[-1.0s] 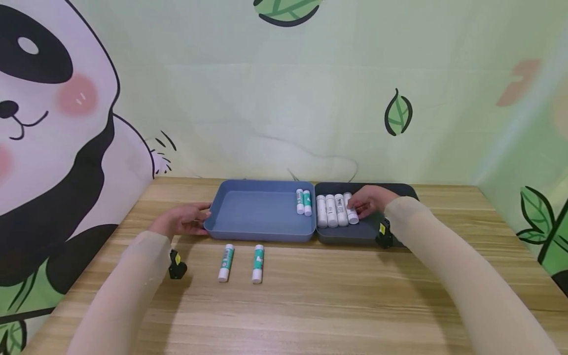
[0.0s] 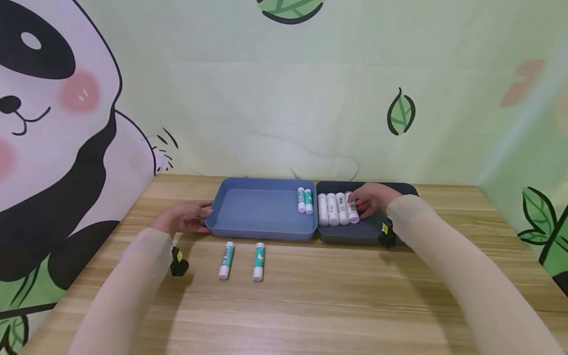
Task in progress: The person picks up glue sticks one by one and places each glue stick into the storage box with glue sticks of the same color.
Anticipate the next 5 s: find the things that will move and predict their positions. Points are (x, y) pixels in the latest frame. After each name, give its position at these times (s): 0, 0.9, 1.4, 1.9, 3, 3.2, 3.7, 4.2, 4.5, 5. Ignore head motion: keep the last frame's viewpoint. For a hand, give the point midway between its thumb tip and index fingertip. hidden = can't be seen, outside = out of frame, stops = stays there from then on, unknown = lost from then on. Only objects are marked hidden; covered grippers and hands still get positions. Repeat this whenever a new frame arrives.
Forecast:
green and white glue stick: (259, 261) (259, 261) (259, 261) (259, 261) (259, 261) (258, 261) (261, 261) (261, 259) (255, 251) (248, 215)
right hand: (343, 199) (345, 182) (318, 209) (284, 252) (262, 246) (260, 247) (260, 250) (258, 249) (254, 240) (248, 206)

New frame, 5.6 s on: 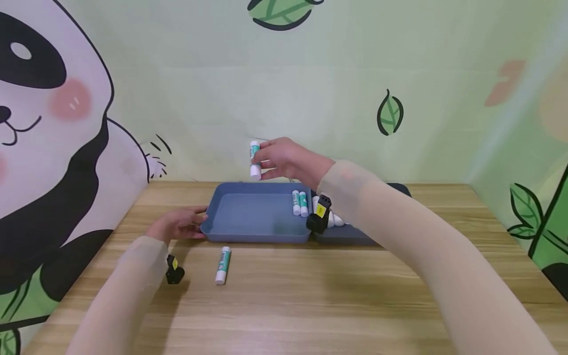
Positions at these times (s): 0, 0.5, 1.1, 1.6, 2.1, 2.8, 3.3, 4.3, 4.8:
green and white glue stick: (256, 160) (262, 153) (276, 181) (286, 192) (288, 198) stops
right hand: (252, 156) (259, 148) (272, 178) (282, 191) (285, 197) (287, 196) (280, 178) (267, 205) (242, 252)

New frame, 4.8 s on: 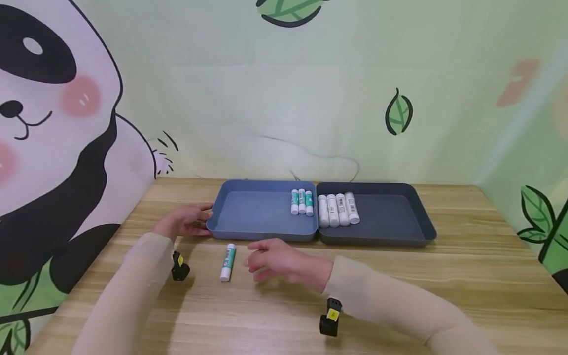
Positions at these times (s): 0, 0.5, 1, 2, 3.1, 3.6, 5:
green and white glue stick: (228, 262) (228, 262) (228, 263) (229, 264) (243, 226) (261, 170) (287, 185)
right hand: (248, 249) (237, 252) (229, 253) (228, 251) (241, 215) (257, 163) (283, 180)

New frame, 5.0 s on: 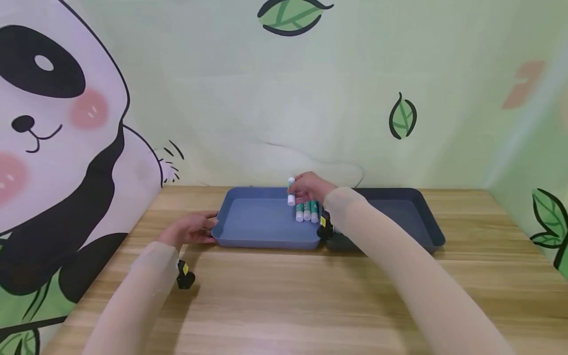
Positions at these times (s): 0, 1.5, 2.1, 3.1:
green and white glue stick: (291, 191) (292, 208) stops
right hand: (287, 186) (288, 190) (314, 163) (365, 221)

